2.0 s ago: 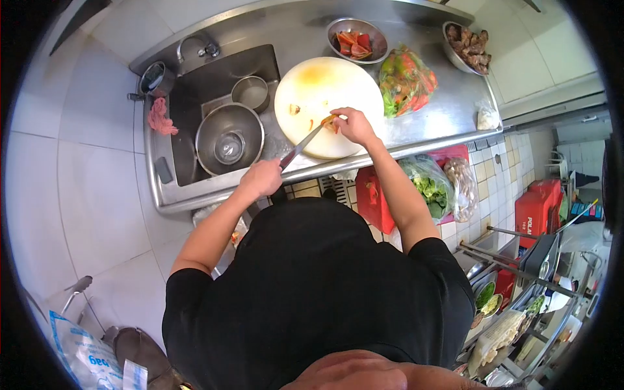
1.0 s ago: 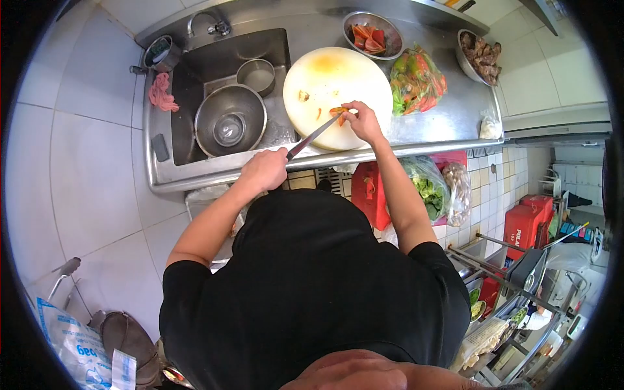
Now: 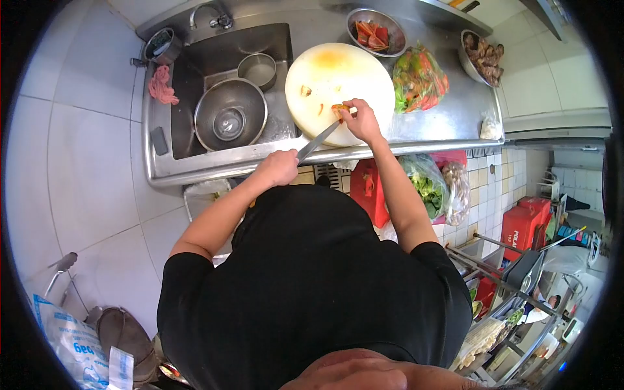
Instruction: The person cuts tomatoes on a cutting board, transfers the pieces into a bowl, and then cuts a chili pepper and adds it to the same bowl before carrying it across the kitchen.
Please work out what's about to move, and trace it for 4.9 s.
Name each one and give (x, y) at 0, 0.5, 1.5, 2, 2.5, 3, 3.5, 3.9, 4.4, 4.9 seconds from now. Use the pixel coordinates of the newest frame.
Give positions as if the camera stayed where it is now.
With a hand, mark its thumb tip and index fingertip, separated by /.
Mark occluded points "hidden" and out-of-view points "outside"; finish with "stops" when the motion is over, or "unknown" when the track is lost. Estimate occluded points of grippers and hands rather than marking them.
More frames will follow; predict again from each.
yellow-handled kitchen knife: (305, 152) (299, 142) (291, 142) (296, 148) (308, 146) (306, 144) (308, 137) (292, 138) (329, 131) (336, 122)
red-orange pepper piece: (340, 110) (346, 112) (343, 112) (343, 114) (351, 115) (356, 113) (348, 104) (366, 65) hidden hidden
left hand: (296, 157)/(291, 157) (285, 155)/(280, 152) (281, 145)/(273, 153) (292, 146)/(292, 150) (304, 147)/(305, 149) (302, 142)/(301, 148) (297, 141)/(289, 143) (280, 147)/(278, 154) (321, 135)/(314, 134) (328, 130)/(320, 131)
right hand: (342, 108)/(346, 103) (354, 107)/(357, 106) (349, 109)/(348, 99) (352, 117)/(349, 102) (354, 119)/(351, 102) (362, 115)/(363, 109) (355, 96)/(360, 87) (377, 65)/(376, 72) (410, 84)/(409, 83) (414, 102)/(421, 97)

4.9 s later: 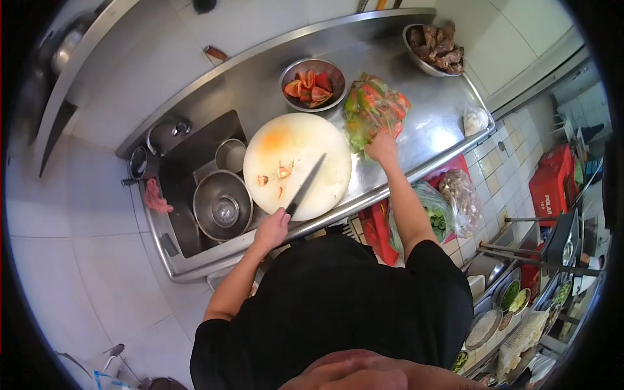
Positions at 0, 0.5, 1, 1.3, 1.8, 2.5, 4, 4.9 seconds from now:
yellow-handled kitchen knife: (294, 203) (269, 198) (279, 210) (275, 222) (280, 216) (272, 215) (277, 220) (281, 220)
orange-green chili pepper: hidden (316, 172) (297, 190) (297, 193) (300, 192) stops
left hand: (288, 214)/(283, 215) (264, 207)/(261, 206) (270, 227)/(270, 221) (264, 245)/(264, 237) (272, 235)/(271, 228) (265, 225)/(261, 222) (271, 233)/(266, 231) (275, 233)/(272, 227)
right hand: (373, 142)/(379, 133) (315, 178)/(323, 165) (297, 192)/(296, 182) (297, 195)/(295, 185) (298, 194)/(296, 184) (310, 195)/(307, 186) (301, 195)/(299, 182) (302, 195)/(302, 182)

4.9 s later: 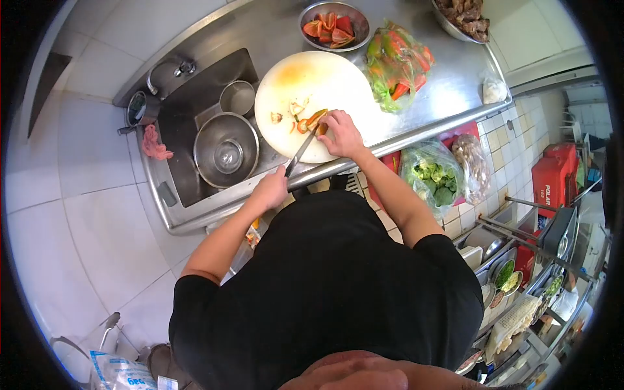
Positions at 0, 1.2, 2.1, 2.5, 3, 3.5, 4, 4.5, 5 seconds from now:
yellow-handled kitchen knife: (294, 161) (282, 165) (290, 176) (293, 179) (298, 178) (296, 177) (288, 173) (273, 159) (288, 164)
orange-green chili pepper: (322, 127) (324, 127) (328, 132) (331, 130) (331, 129) (329, 129) (324, 128) (336, 114) (336, 115)
left hand: (288, 175)/(285, 169) (269, 178)/(264, 176) (283, 183)/(286, 184) (288, 183)/(292, 183) (291, 185)/(296, 182) (286, 180)/(290, 181) (281, 178)/(285, 180) (264, 172)/(261, 172) (282, 172)/(282, 178)
right hand: (321, 135)/(322, 121) (325, 134)/(324, 106) (333, 138)/(322, 116) (343, 131)/(332, 114) (347, 138)/(338, 118) (338, 139)/(336, 130) (333, 139)/(333, 138) (346, 114)/(348, 107) (342, 115)/(340, 105)

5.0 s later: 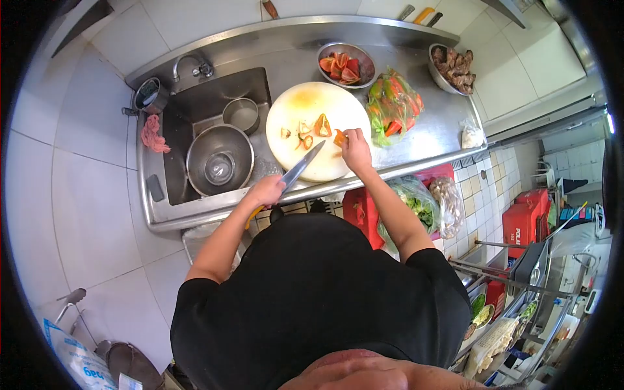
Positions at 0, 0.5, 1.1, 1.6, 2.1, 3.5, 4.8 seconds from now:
yellow-handled kitchen knife: (292, 175) (302, 177) (303, 182) (321, 181) (281, 177) (292, 184) (293, 170)
orange-green chili pepper: (340, 138) (339, 146) (359, 133) hidden hidden hidden hidden
orange pepper half: (323, 126) (323, 126) (323, 126) (323, 126) (337, 135) (318, 144) (338, 145)
left hand: (285, 182)/(283, 188) (291, 181)/(289, 185) (293, 189)/(290, 194) (310, 185)/(305, 189) (272, 182)/(269, 191) (285, 188)/(284, 195) (284, 174)/(276, 178)
right hand: (345, 139)/(345, 131) (346, 142)/(349, 139) (360, 133)/(367, 135) (332, 115)/(325, 100) (346, 126)/(347, 124) (325, 160)/(327, 138) (344, 142)/(346, 136)

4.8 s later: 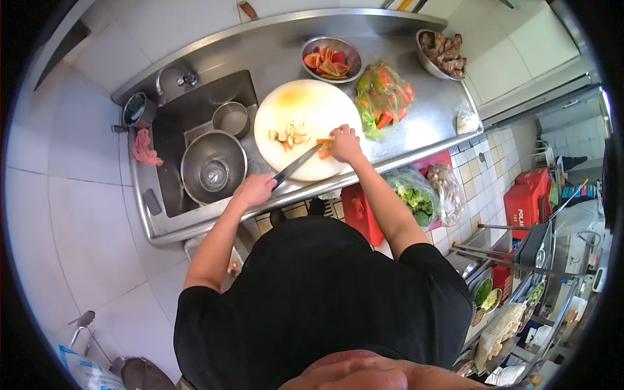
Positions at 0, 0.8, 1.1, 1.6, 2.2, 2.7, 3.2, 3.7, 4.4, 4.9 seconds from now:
yellow-handled kitchen knife: (285, 174) (279, 159) (305, 180) (280, 155) (279, 157) (282, 156) (292, 161) (291, 169) (301, 153) (290, 168)
red chili pepper: (384, 120) hidden hidden (384, 122) (396, 118) (325, 149) (309, 149) (310, 146) (310, 148) (320, 143)
left hand: (275, 178)/(268, 182) (270, 175)/(267, 182) (296, 189)/(291, 189) (274, 164)/(269, 167) (274, 166)/(269, 166) (271, 171)/(270, 164) (281, 180)/(280, 171) (279, 192)/(278, 182) (292, 173)/(290, 164) (280, 184)/(278, 176)
right hand: (335, 139)/(336, 133) (363, 92)/(367, 95) (380, 107)/(383, 106) (382, 131)/(390, 125) (398, 109)/(407, 120) (338, 159)/(340, 147) (312, 152)/(311, 143) (311, 150)/(310, 140) (309, 152)/(310, 140) (322, 152)/(320, 134)

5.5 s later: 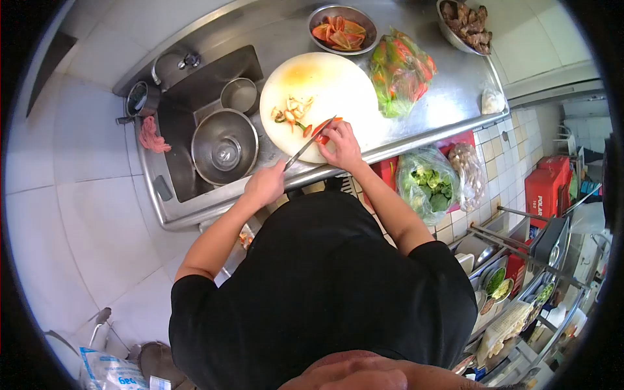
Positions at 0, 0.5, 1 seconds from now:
yellow-handled kitchen knife: (294, 158) (314, 140) (317, 136)
left hand: (283, 172)/(279, 165) (303, 157)/(303, 147) (307, 152)/(304, 144)

